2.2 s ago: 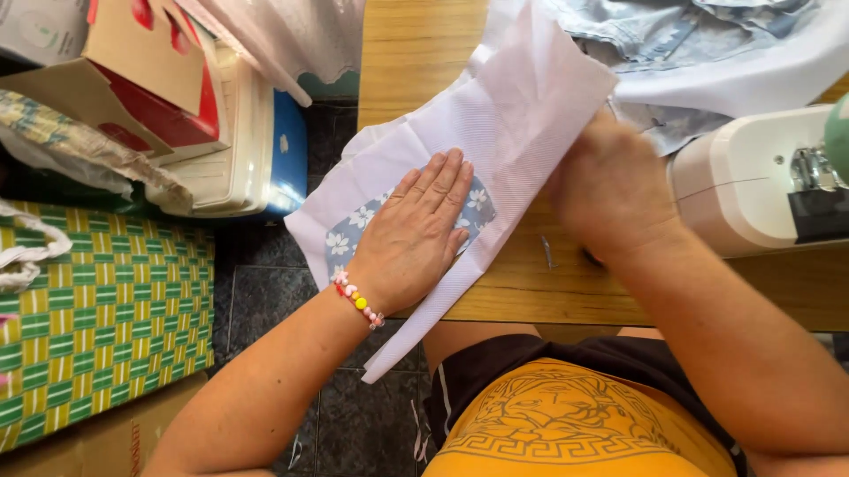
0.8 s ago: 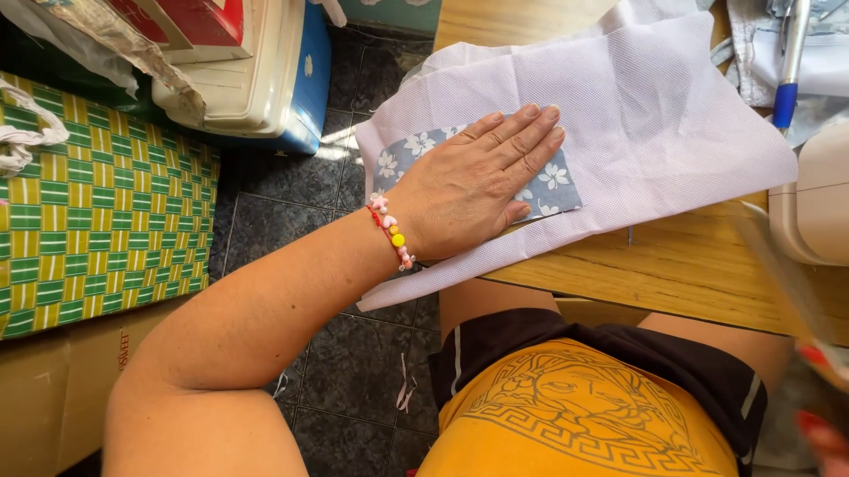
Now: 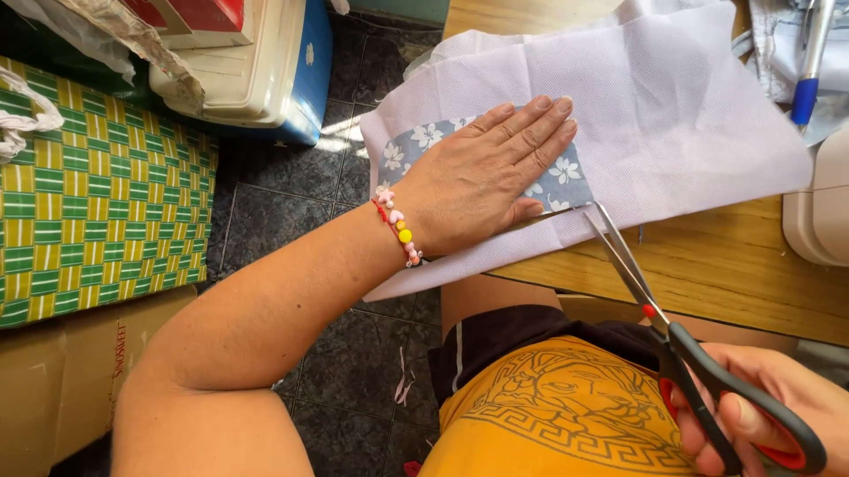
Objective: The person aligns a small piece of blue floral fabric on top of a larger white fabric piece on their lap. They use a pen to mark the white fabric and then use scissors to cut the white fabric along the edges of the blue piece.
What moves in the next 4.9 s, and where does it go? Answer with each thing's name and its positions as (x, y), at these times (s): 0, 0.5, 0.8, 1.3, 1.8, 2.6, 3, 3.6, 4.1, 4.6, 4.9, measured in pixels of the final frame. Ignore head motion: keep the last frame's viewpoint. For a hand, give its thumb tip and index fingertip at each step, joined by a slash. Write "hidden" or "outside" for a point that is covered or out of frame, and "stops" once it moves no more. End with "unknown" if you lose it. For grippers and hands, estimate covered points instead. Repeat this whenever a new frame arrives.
black and red scissors: (657, 321) (659, 310) (631, 299) (617, 278) (614, 269) (614, 268) (611, 252) (611, 249) (603, 233) (602, 230) (601, 217)
left hand: (544, 210)/(575, 128) (550, 244)/(574, 131) (542, 213)/(572, 131) stops
right hand: (729, 412)/(679, 407) (734, 385)/(680, 399) (669, 374)/(640, 374) (642, 352)/(617, 356) (632, 340)/(619, 348) (633, 338)/(620, 349) (627, 318)/(615, 334) (632, 313)/(615, 330) (613, 292)/(602, 311) (611, 291)/(604, 308) (612, 272)/(600, 297)

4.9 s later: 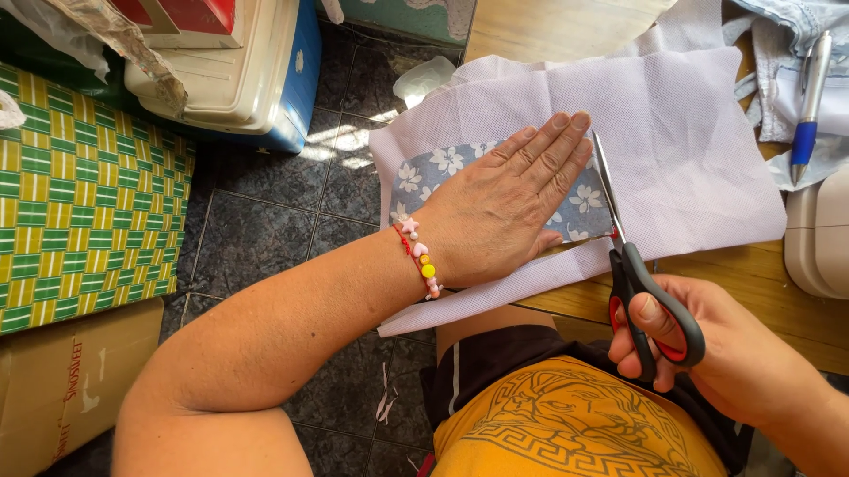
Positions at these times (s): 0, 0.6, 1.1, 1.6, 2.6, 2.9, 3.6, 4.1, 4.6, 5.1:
blue floral fabric piece: (578, 208) (579, 209) (576, 205) (577, 207) (576, 209) (575, 212) (572, 248) (535, 166) (526, 181) (540, 196)
large white fabric piece: (621, 159) (621, 157) (632, 150) (632, 153) (635, 151) (636, 154) (693, 219) (710, 269) (715, 264) (697, 269)
black and red scissors: (620, 244) (620, 234) (613, 227) (612, 223) (623, 244) (707, 348) (702, 99) stops
left hand: (563, 242)/(590, 147) (563, 240)/(593, 146) (560, 240)/(593, 145) (560, 240)/(593, 145) (558, 241)/(591, 149) (557, 242)/(592, 155) (556, 269)/(630, 219) (571, 297)/(652, 257) (575, 301)/(650, 270) (579, 325)/(611, 227)
right hand: (634, 300)/(616, 323) (630, 289)/(624, 317) (605, 281)/(613, 318) (608, 277)/(615, 322) (636, 305)/(630, 335) (731, 410)/(682, 371) (693, 163)/(758, 154) (651, 154)/(603, 143) (555, 182)/(512, 154) (557, 153)/(512, 150)

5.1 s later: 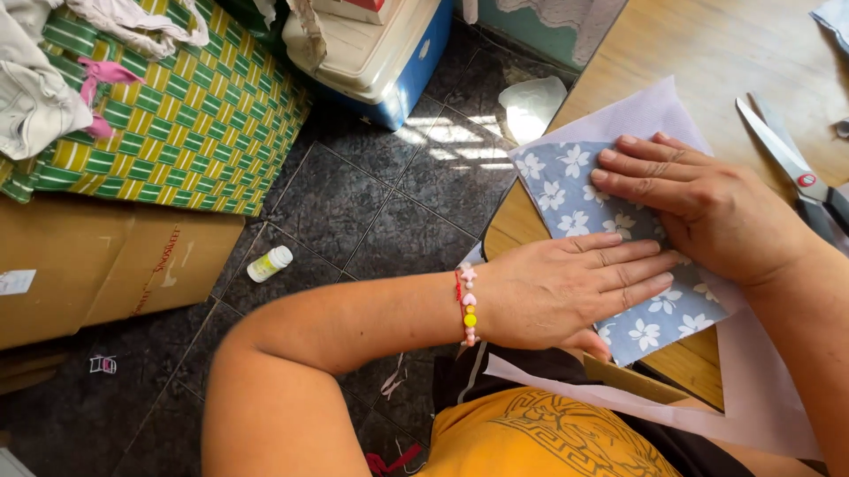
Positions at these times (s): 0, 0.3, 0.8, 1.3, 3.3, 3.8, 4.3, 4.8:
blue floral fabric piece: (613, 228) (659, 290) (643, 256) (631, 242) (611, 199) (613, 208) stops
large white fabric piece: (749, 344) (755, 359) (756, 360) (778, 337) (746, 311) (761, 306) (762, 294) (759, 295)
black and red scissors: (811, 186) (811, 186) (811, 186) (799, 187) hidden (717, 390) (692, 352) (688, 356)
left hand: (610, 360)/(673, 278) (667, 274)/(645, 174) (685, 291)/(607, 159) (669, 281)/(608, 152) (642, 263)/(610, 111) (640, 270)/(612, 115) stops
right hand: (642, 194)/(600, 178) (644, 196)/(607, 181) (654, 190)/(606, 180) (847, 202)/outside unknown

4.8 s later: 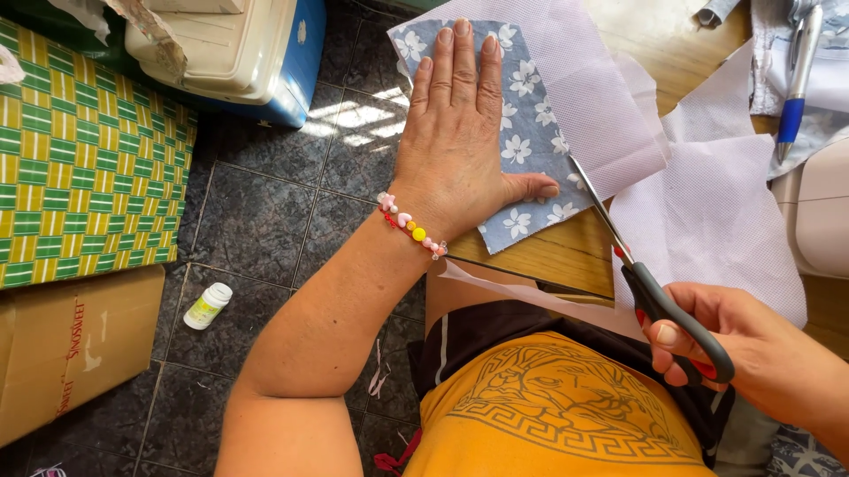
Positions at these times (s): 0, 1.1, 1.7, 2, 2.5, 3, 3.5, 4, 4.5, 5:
large white fabric piece: (670, 183) (671, 183) (666, 184) (668, 182) (668, 179) (666, 179) (667, 173) (666, 168) (663, 165) (651, 147)
black and red scissors: (626, 261) (610, 244) (603, 221) (604, 223) (596, 201) (596, 201) (588, 182) (583, 170) (580, 164) (572, 144)
right hand: (647, 331)/(652, 340) (622, 311)/(627, 325) (619, 285)/(615, 299) (616, 287)/(621, 303) (611, 262)/(613, 278) (608, 262)/(619, 278) (599, 242)/(605, 261) (599, 225)/(599, 248) (588, 217)/(602, 249) (583, 192)/(590, 230)

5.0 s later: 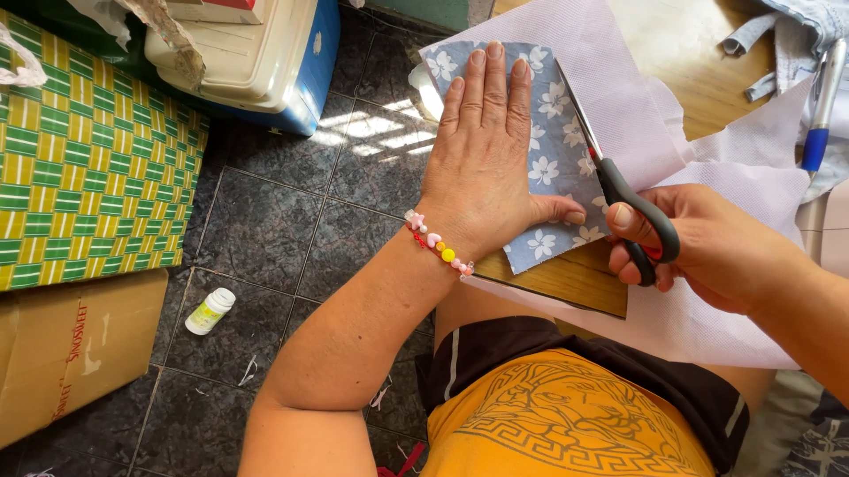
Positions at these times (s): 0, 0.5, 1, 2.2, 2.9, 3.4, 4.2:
blue floral fabric piece: (544, 158) (543, 158) (544, 157) (545, 160) (512, 220) stops
large white fabric piece: (683, 170) (679, 169) (678, 158) (694, 171) (692, 262) (690, 306) (682, 311)
black and red scissors: (601, 163) (600, 162) (593, 144) (620, 163) (666, 293) (668, 272) (650, 245)
left hand: (585, 218)/(521, 62) (585, 218)/(521, 61) (585, 219)/(523, 62) (582, 223)/(523, 65) (491, 314)/(561, 162) (485, 316)/(558, 166) (496, 315)/(566, 162)
right hand: (611, 211)/(615, 248) (608, 209)/(612, 242) (604, 193)/(599, 223) (643, 217)/(645, 253) (714, 367)/(711, 365) (714, 334)/(711, 347) (681, 318)/(692, 321)

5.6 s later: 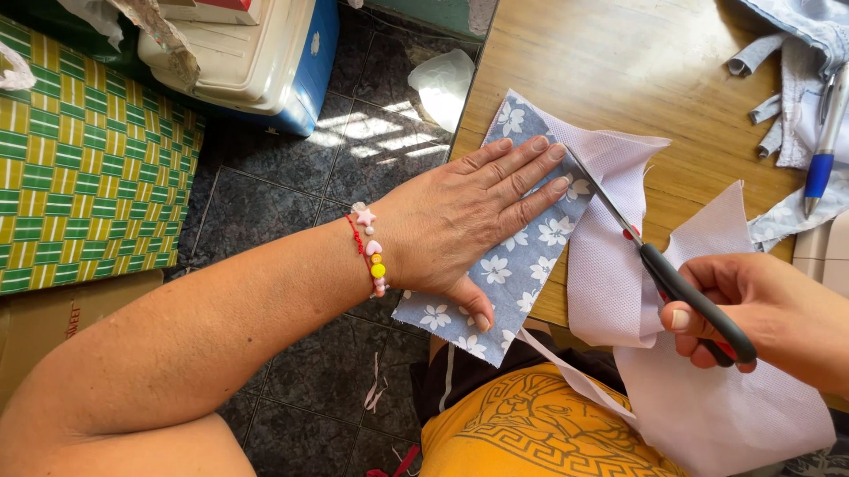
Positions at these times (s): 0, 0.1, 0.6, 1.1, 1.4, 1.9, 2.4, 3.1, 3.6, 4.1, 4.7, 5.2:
large white fabric piece: (670, 344) (670, 344) (671, 345) (665, 340) (667, 337) (666, 335) (666, 330) (666, 322) (669, 316) (668, 313) (671, 312) (676, 295)
black and red scissors: (637, 241) (638, 242) (637, 240) (627, 222) (631, 222) (622, 209) (618, 201) (615, 194) (607, 185) (608, 181) (606, 168) (603, 157)
right hand: (669, 327)/(676, 324) (665, 329)/(678, 324) (662, 321)/(681, 321) (645, 301)/(676, 304) (657, 303)/(676, 303) (651, 289)/(665, 286) (638, 273)/(669, 272) (635, 268)/(669, 262) (631, 256)/(662, 250) (635, 251)/(671, 244) (633, 237)/(675, 229) (631, 226)/(673, 215)

